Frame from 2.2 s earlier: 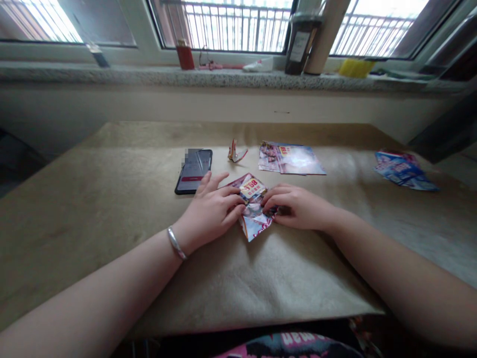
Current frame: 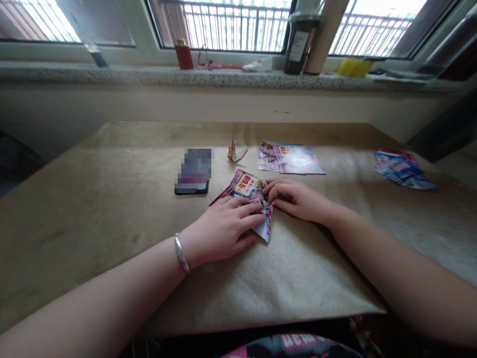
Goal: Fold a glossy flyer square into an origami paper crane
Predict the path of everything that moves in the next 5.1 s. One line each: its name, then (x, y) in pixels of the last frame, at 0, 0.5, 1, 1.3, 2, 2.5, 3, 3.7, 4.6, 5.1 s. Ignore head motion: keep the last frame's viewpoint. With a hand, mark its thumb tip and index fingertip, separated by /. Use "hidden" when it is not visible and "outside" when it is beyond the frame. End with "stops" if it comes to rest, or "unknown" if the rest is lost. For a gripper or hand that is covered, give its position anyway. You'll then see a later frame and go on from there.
left hand: (257, 238)/(270, 219) (258, 241)/(270, 217) (259, 241)/(270, 215) (257, 240)/(268, 213) (260, 244)/(270, 216) (258, 240)/(270, 215) (258, 239)/(268, 216) (257, 230)/(267, 212) (254, 218)/(261, 204) (250, 211)/(251, 207)
right hand: (272, 202)/(271, 206) (271, 202)/(269, 204) (270, 200)/(268, 203) (270, 198)/(268, 202) (273, 195)/(269, 195) (268, 196)/(269, 198) (268, 196)/(269, 196) (269, 191)/(273, 189) (271, 192)/(274, 191) (275, 200)/(272, 199)

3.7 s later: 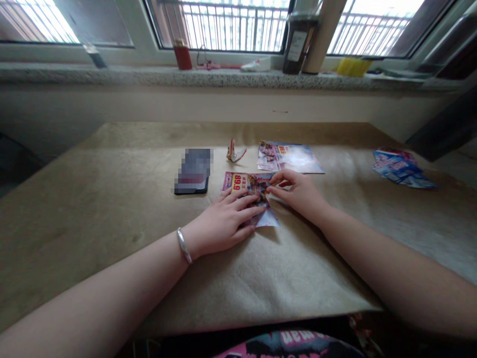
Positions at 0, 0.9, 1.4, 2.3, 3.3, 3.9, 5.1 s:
left hand: (255, 228)/(266, 210) (253, 216)/(260, 202) (249, 208)/(250, 205) (241, 213)/(260, 182) (253, 214)/(249, 161) (256, 207)/(254, 182) (251, 203)/(255, 200)
right hand: (268, 189)/(271, 187) (269, 190)/(272, 189) (273, 198)/(271, 197) (268, 200)/(269, 198) (269, 200)/(267, 201) (267, 201)/(261, 194) (275, 196)/(267, 193)

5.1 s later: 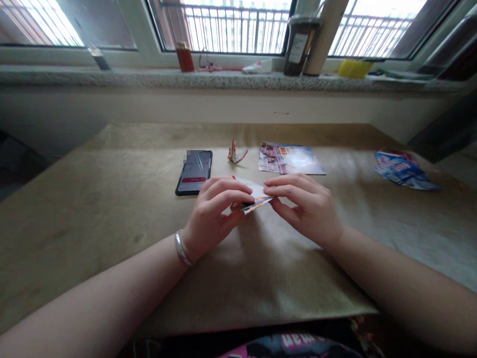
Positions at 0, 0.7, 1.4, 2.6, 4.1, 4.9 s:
left hand: (249, 206)/(252, 203) (249, 205)/(251, 202) (252, 208)/(253, 207) (251, 211)/(251, 213) (251, 210)/(249, 215) (249, 210)/(247, 216)
right hand: (273, 200)/(265, 197) (274, 203)/(271, 203) (269, 208)/(267, 208) (264, 213)/(262, 214) (263, 210)/(262, 211) (265, 206)/(265, 207)

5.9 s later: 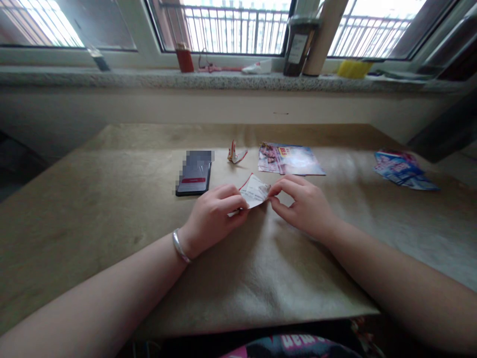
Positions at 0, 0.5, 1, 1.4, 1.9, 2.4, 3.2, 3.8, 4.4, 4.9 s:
glossy flyer square: (253, 191) (257, 192) (257, 194) (256, 194) (255, 193) (256, 183) (256, 188) (256, 195) (258, 199) (258, 200)
left hand: (247, 208)/(245, 214) (249, 209)/(247, 213) (239, 202)/(245, 204) (237, 199)/(241, 200) (235, 198)/(240, 197) (238, 195)/(243, 200) (241, 205)/(251, 187) (250, 221)/(259, 208) (253, 236)/(262, 220) (248, 230)/(263, 218)
right hand: (274, 198)/(271, 199) (268, 206)/(267, 207) (270, 203)/(265, 196) (271, 203)/(265, 192) (272, 201)/(268, 188) (274, 198)/(269, 173) (279, 196)/(271, 174) (284, 209)/(278, 209) (282, 201)/(273, 194) (282, 202)/(272, 198)

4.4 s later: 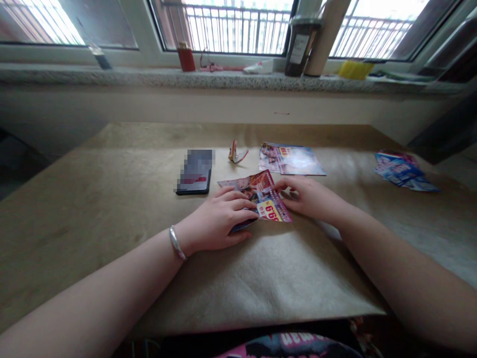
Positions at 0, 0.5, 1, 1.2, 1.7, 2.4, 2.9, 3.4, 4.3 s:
left hand: (252, 235)/(261, 219) (247, 229)/(262, 217) (244, 223)/(256, 216) (238, 223)/(257, 212) (229, 215)/(250, 190) (241, 219)/(252, 187) (236, 208)/(244, 186) (236, 204)/(241, 176) (248, 203)/(245, 181)
right hand: (282, 200)/(273, 193) (281, 201)/(271, 197) (281, 215)/(268, 204) (275, 215)/(266, 200) (273, 207)/(265, 200) (272, 207)/(264, 198) (274, 206)/(269, 193) (272, 203)/(268, 192) (270, 202)/(264, 189)

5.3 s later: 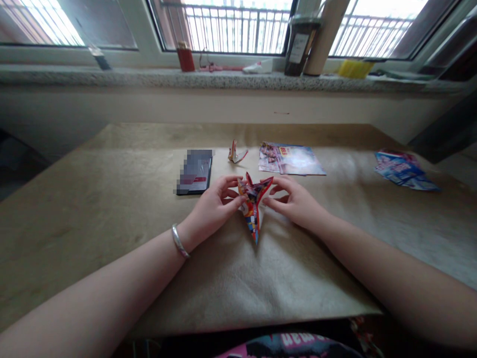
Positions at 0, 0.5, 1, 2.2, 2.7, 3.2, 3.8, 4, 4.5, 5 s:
glossy flyer square: (253, 203) (258, 194) (252, 185) (255, 177) (253, 180) (254, 181) (252, 183) (251, 183) (249, 186) (262, 177)
left hand: (247, 198)/(244, 181) (248, 211)/(239, 169) (249, 204)/(240, 167) (246, 195)/(239, 177) (240, 189)/(222, 180) (247, 191)/(238, 180) (252, 197)/(245, 186) (251, 199)/(245, 186) (250, 202)/(246, 190) (260, 192)/(262, 188)
right hand: (264, 201)/(260, 187) (268, 187)/(269, 183) (265, 187)/(263, 183) (268, 185)/(273, 188) (267, 191)/(276, 186) (263, 190)/(270, 188) (256, 197)/(262, 191) (254, 199)/(260, 191) (249, 205)/(254, 196) (262, 197)/(264, 190)

